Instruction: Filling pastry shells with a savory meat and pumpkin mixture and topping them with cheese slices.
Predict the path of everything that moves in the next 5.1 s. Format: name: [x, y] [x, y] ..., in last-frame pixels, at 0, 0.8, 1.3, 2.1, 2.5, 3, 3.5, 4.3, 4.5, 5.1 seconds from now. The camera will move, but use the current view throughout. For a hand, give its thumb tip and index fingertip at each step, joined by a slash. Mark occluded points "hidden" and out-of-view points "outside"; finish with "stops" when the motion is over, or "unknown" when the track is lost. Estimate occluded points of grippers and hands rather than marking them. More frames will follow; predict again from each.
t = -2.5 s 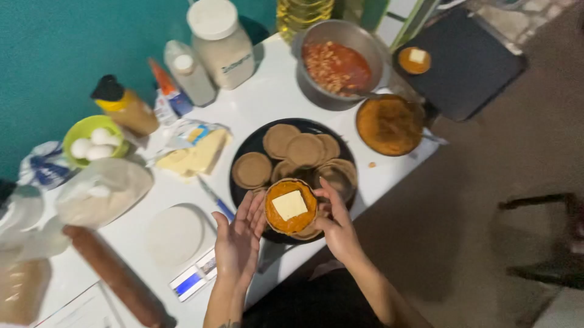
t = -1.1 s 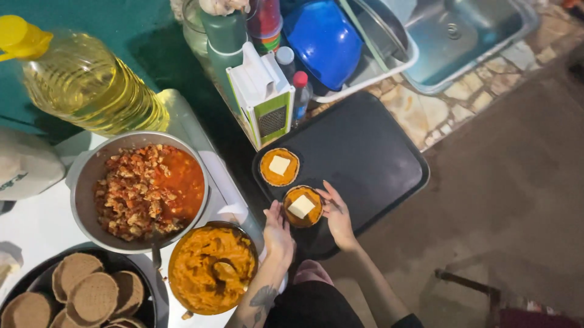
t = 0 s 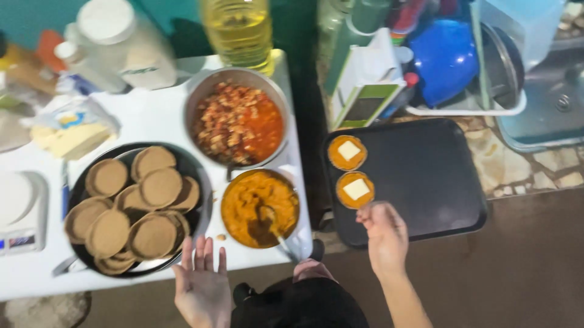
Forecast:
round brown pastry shell: [107, 178] [107, 178] [107, 178] [107, 178] [107, 178] [119, 171] [35, 183] [12, 187] stops
left hand: [169, 267]/[188, 240] outside outside outside outside outside outside outside outside outside
right hand: [391, 208]/[379, 219] outside outside outside [76, 201]/[80, 196] [124, 160]/[127, 152] [43, 175]/[48, 169] [35, 247]/[35, 231] [36, 243]/[34, 231] [15, 294]/[21, 281]

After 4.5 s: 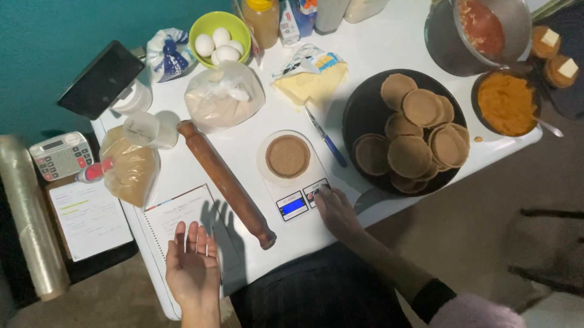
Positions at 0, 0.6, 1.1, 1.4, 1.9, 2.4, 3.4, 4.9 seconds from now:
round brown pastry shell: [287, 156] [287, 156] [287, 156] [286, 163] [318, 144] [427, 111] [452, 79] [496, 19]
metal spoon with dark handle: [506, 70] [506, 70] [506, 70] [506, 70] [506, 70] [501, 79] [449, 59] [511, 39]
left hand: [169, 243]/[182, 227] [206, 214]/[213, 203] [268, 177]/[256, 178] [273, 179]/[257, 180] [302, 165]/[288, 164] [418, 138]/[397, 125] [431, 91]/[423, 89] [473, 24]/[478, 23]
right hand: [322, 207]/[320, 195] [361, 244]/[358, 232] [458, 224]/[453, 213] [478, 205]/[473, 195] [500, 157]/[495, 148] [524, 62]/[519, 64] [465, 53]/[459, 55] [543, 40]/[542, 26]

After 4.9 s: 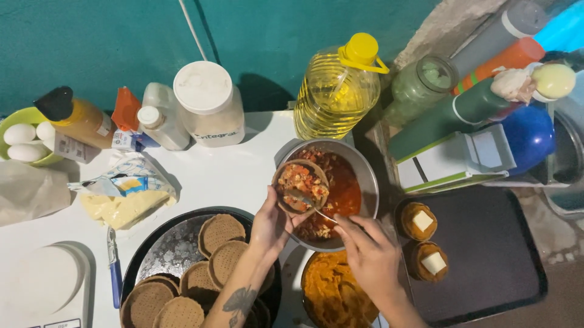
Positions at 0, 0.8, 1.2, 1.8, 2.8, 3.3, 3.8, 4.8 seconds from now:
round brown pastry shell: [301, 187] [249, 211] [245, 209] [299, 190] [300, 189] stops
metal spoon with dark handle: [319, 212] [324, 181] [312, 190] [331, 201] [323, 217] [318, 217] [331, 210] [323, 218]
left hand: [270, 185]/[298, 181] [223, 213]/[244, 203] [217, 211]/[239, 199] [269, 189]/[293, 185] [273, 190]/[299, 189] stops
right hand: [341, 230]/[340, 214] [329, 189]/[330, 185] [319, 193]/[319, 191] [343, 211]/[344, 201] [340, 233]/[342, 221] [331, 234]/[333, 219] [343, 227]/[344, 214] [340, 235]/[340, 220]

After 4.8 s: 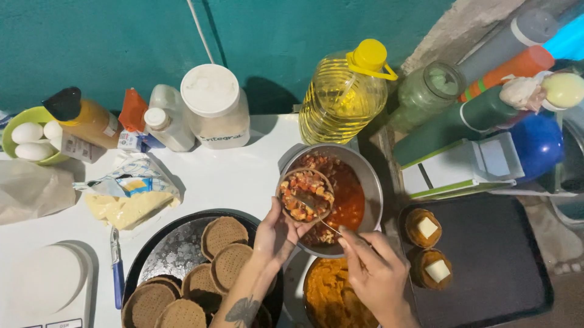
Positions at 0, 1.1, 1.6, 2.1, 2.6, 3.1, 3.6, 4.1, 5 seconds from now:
round brown pastry shell: [306, 195] [307, 199] [303, 199] [292, 198] [276, 198] [289, 201] [275, 195] [281, 201] [263, 273]
metal spoon with dark handle: [325, 223] [339, 209] [335, 209] [349, 205] [323, 215] [325, 215] [341, 207] [304, 230] [296, 295]
left hand: [274, 196]/[301, 191] [278, 200]/[296, 191] [276, 200]/[292, 191] [264, 200]/[285, 192] [248, 202]/[267, 194] [262, 202]/[277, 193] [248, 199]/[270, 192] [248, 205]/[272, 196] [226, 272]/[260, 254]
right hand: [342, 242]/[342, 227] [355, 226]/[355, 219] [354, 220]/[351, 216] [369, 221]/[365, 216] [343, 228]/[342, 220] [343, 220]/[342, 219] [357, 220]/[355, 215] [326, 245]/[326, 231] [327, 303]/[321, 290]

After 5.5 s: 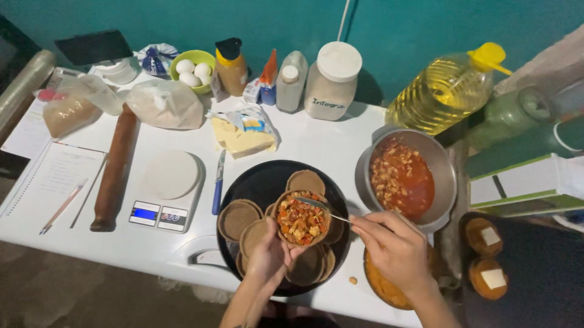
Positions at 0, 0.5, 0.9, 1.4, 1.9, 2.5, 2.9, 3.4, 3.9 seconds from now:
round brown pastry shell: [302, 219] [257, 225] [253, 228] [221, 204] [196, 192] [174, 170] [173, 169] [166, 165] [166, 165]
metal spoon with dark handle: [333, 215] [274, 240] [273, 228] [238, 210] [192, 195] [177, 168] [207, 186] [250, 189] [254, 196]
left hand: [268, 218]/[296, 213] [227, 225]/[257, 220] [221, 231]/[249, 221] [195, 206]/[223, 199] [173, 193]/[200, 185] [162, 163]/[181, 164] [163, 160]/[175, 160] [34, 148]/[54, 140] outside
right hand: [355, 230]/[353, 218] [298, 250]/[295, 239] [293, 238]/[290, 227] [258, 222]/[256, 211] [212, 211]/[205, 198] [189, 185]/[193, 175] [216, 208]/[218, 202] [247, 218]/[245, 214] [252, 231]/[247, 233]

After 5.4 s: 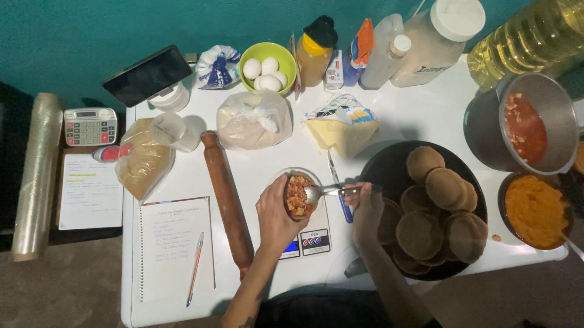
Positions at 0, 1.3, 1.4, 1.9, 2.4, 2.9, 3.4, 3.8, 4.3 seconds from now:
metal spoon with dark handle: [330, 192] [380, 176] [403, 170] [574, 140] [555, 140] [338, 192] [320, 197] [320, 196] [313, 205]
left hand: [309, 215]/[283, 176] [193, 231]/[164, 216] [195, 231]/[171, 217] [204, 232]/[186, 218] [226, 242]/[201, 228] [299, 225]/[263, 182] stops
right hand: [369, 184]/[359, 185] [431, 175]/[418, 175] [454, 173]/[441, 172] outside outside/[575, 170] [361, 213]/[353, 205] [339, 216]/[333, 203] [337, 212]/[331, 198] [325, 226]/[323, 211]

